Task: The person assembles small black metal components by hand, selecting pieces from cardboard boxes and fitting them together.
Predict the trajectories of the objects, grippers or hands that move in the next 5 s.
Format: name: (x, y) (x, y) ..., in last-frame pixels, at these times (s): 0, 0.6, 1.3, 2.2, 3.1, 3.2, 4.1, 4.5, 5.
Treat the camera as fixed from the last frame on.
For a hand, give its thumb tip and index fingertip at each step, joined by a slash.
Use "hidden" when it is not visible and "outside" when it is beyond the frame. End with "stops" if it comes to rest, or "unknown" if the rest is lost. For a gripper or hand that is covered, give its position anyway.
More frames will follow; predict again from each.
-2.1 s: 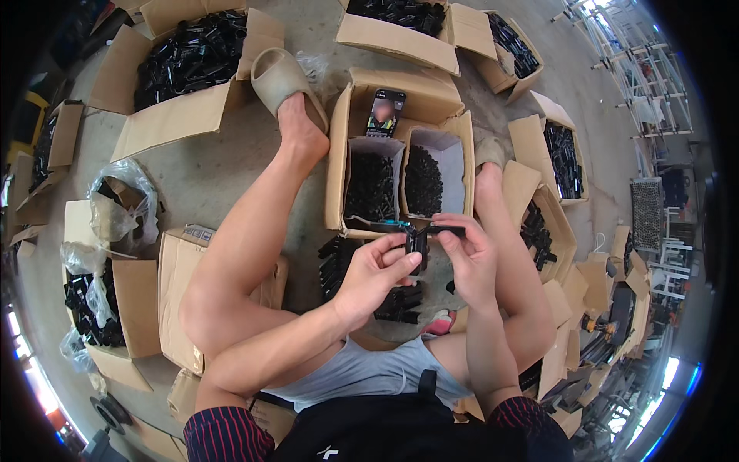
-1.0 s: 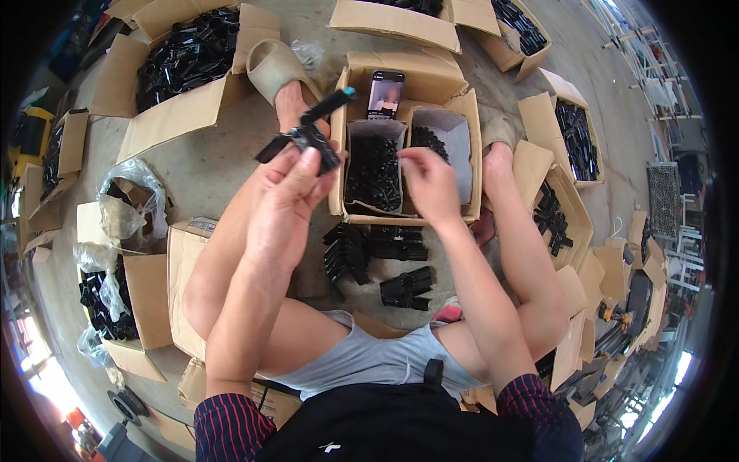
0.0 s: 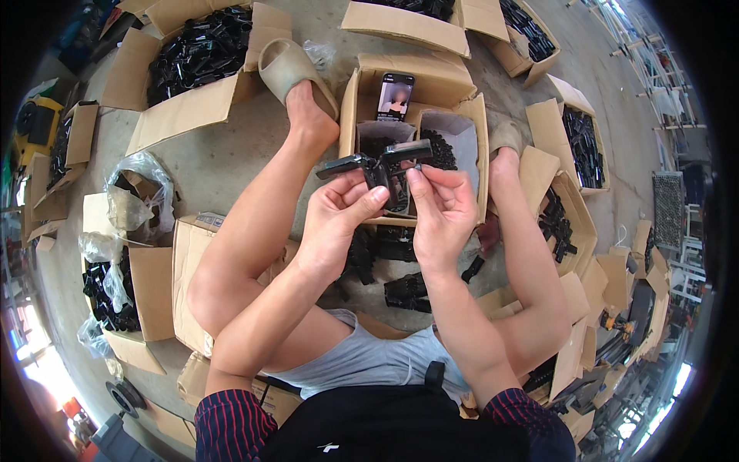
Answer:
black hinged metal bracket assembly: (381, 171) (381, 178) (389, 182) (395, 190) (374, 178) (372, 174) (372, 171) (379, 178) (381, 177)
left hand: (383, 191)/(383, 173) (386, 200)/(386, 179) (395, 204)/(393, 187) (403, 211)/(392, 190) (360, 179)/(372, 177) (362, 175)/(374, 175) (371, 188)/(367, 185) (381, 193)/(375, 186) (387, 195)/(379, 184)
right hand: (413, 175)/(424, 172) (402, 185)/(406, 179) (411, 189)/(414, 183) (416, 194)/(415, 191) (396, 163)/(389, 161) (437, 142)/(431, 142) (442, 159)/(445, 155) (397, 181)/(402, 173) (397, 181)/(402, 174)

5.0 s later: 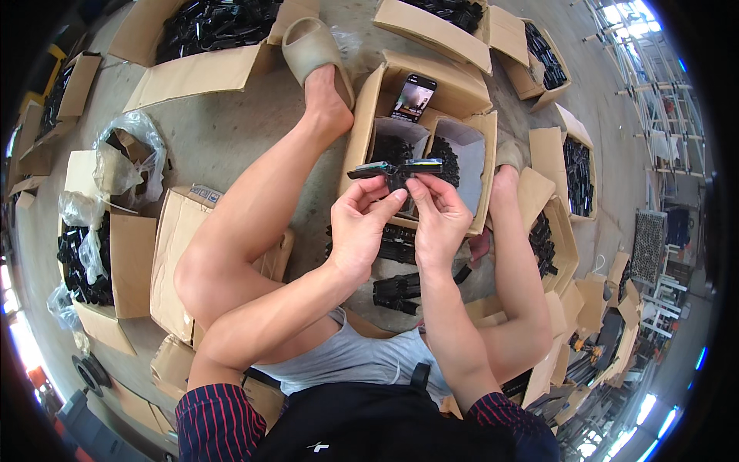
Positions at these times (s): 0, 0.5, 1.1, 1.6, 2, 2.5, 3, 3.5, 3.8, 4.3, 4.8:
right hand: (412, 181)/(417, 175) (414, 184)/(415, 174) (413, 181)/(414, 179) (415, 184)/(415, 178) (415, 182)/(416, 180) (412, 182)/(410, 182) (418, 189)/(416, 186) (453, 202)/(420, 179) (452, 204)/(422, 177) (416, 191)/(412, 177) (412, 193)/(411, 186)

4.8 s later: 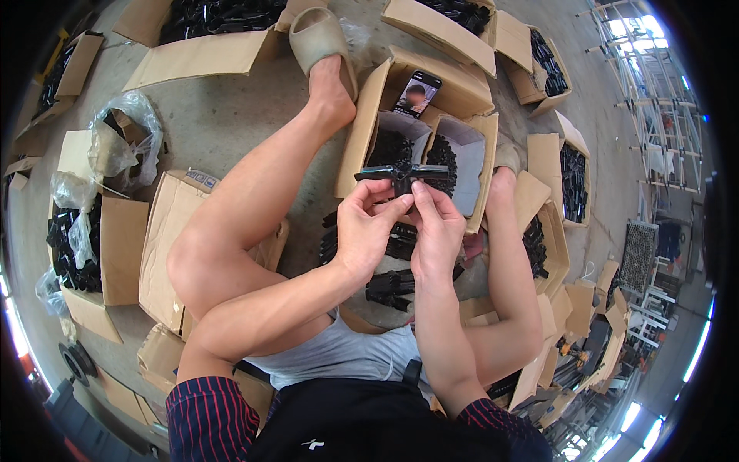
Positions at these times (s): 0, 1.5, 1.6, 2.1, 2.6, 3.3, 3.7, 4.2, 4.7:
black hinged metal bracket assembly: (402, 178) (425, 169) (415, 155) (379, 144) (403, 179) (438, 208) (438, 208) (427, 181) (358, 113)
black metal channel piece: hidden hidden hidden hidden hidden (447, 248) (445, 246) (440, 220) hidden
left hand: (408, 199)/(398, 188) (428, 172)/(434, 154) (417, 160)/(419, 141) (389, 162)/(377, 141) (416, 204)/(421, 171) (437, 236)/(447, 198) (436, 236)/(446, 198) (421, 204)/(424, 160) (368, 138)/(356, 95)
right hand: (418, 189)/(417, 183) (461, 215)/(460, 196) (453, 216)/(450, 199) (407, 248)/(406, 240) (422, 246)/(420, 242) (467, 230)/(453, 227) (465, 228)/(449, 225) (465, 215)/(450, 210) (402, 159)/(401, 153)

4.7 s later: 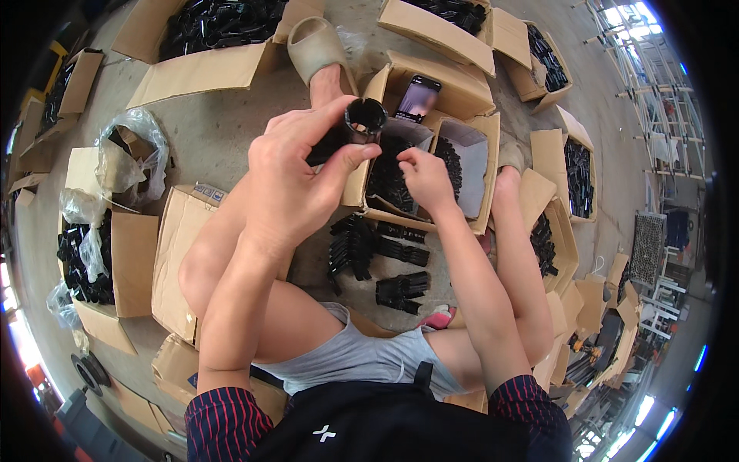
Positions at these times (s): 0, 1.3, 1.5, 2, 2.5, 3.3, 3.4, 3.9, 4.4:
black hinged metal bracket assembly: (356, 125) (389, 166) (397, 175) (409, 185) (408, 183) (401, 185) (411, 187) (404, 205) (404, 210)
black metal channel piece: hidden (409, 217) (414, 225) (417, 233) (417, 232) hidden hidden hidden hidden
small black bolt: hidden (439, 173) (426, 184) (429, 179) (429, 183) hidden hidden hidden hidden
left hand: (367, 148)/(353, 106) (390, 167)/(392, 136) (399, 174)/(402, 145) (410, 191)/(416, 163) (412, 187)/(418, 162) (406, 193)/(390, 173) (410, 194)/(395, 172) (396, 188)/(410, 196) (394, 194)/(403, 199)
right hand: (406, 163)/(404, 158) (446, 185)/(447, 174) (442, 192)/(445, 180) (432, 185)/(437, 175) (428, 196)/(437, 184) (398, 199)/(411, 185) (408, 197)/(414, 185) (439, 181)/(431, 176) (441, 182)/(442, 180)

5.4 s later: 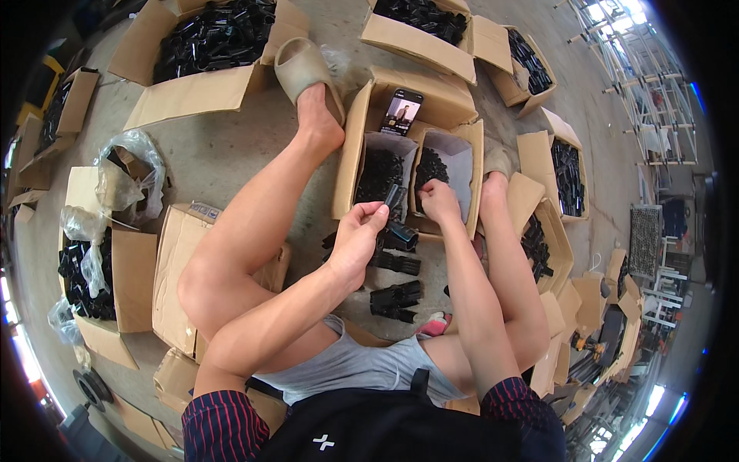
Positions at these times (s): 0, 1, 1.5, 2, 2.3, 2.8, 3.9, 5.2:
black hinged metal bracket assembly: (391, 219) (400, 212) (398, 212) (395, 209) (398, 209) (397, 208) (398, 206) (433, 230)
left hand: (386, 208)/(387, 208) (398, 217)/(392, 204) (397, 217)/(391, 205) (394, 215)/(389, 204) (396, 215)/(390, 204) (394, 215)/(389, 203) (393, 213)/(388, 204) (426, 264)/(428, 242)
right hand: (421, 193)/(425, 190) (410, 226)/(417, 224) (411, 223)/(418, 220) (408, 222)/(417, 220) (411, 218)/(418, 220) (410, 217)/(417, 216) (411, 221)/(418, 216) (460, 224)/(452, 221)

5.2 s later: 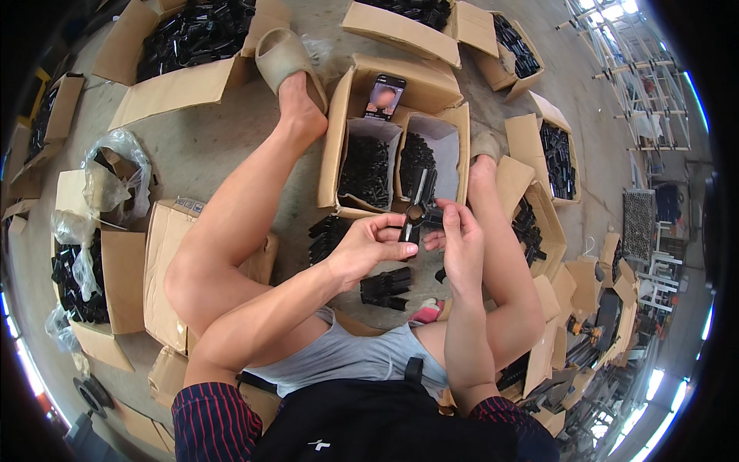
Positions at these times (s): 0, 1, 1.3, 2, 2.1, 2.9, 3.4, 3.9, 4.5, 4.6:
black hinged metal bracket assembly: (419, 213) (419, 203) (418, 199) (325, 87) (289, 88) (354, 149) (377, 198) (380, 204) (375, 152) (377, 147)
small black bolt: hidden hidden hidden hidden hidden (433, 146) (377, 184) hidden hidden hidden
left hand: (413, 248)/(414, 225) (412, 236)/(406, 211) (408, 233)/(402, 208) (322, 140)/(311, 106) (288, 138)/(275, 103) (327, 178)/(319, 138) (358, 213)/(364, 171) (363, 215)/(368, 173) (363, 181)/(348, 158) (363, 172)/(347, 157)
right hand: (446, 206)/(438, 203) (442, 208)/(442, 196) (436, 206)/(438, 196) (415, 164)/(413, 159) (385, 170)/(384, 164) (424, 160)/(421, 148) (381, 180)/(381, 180) (381, 184)/(380, 181) (442, 163)/(444, 163) (431, 177)/(431, 174)

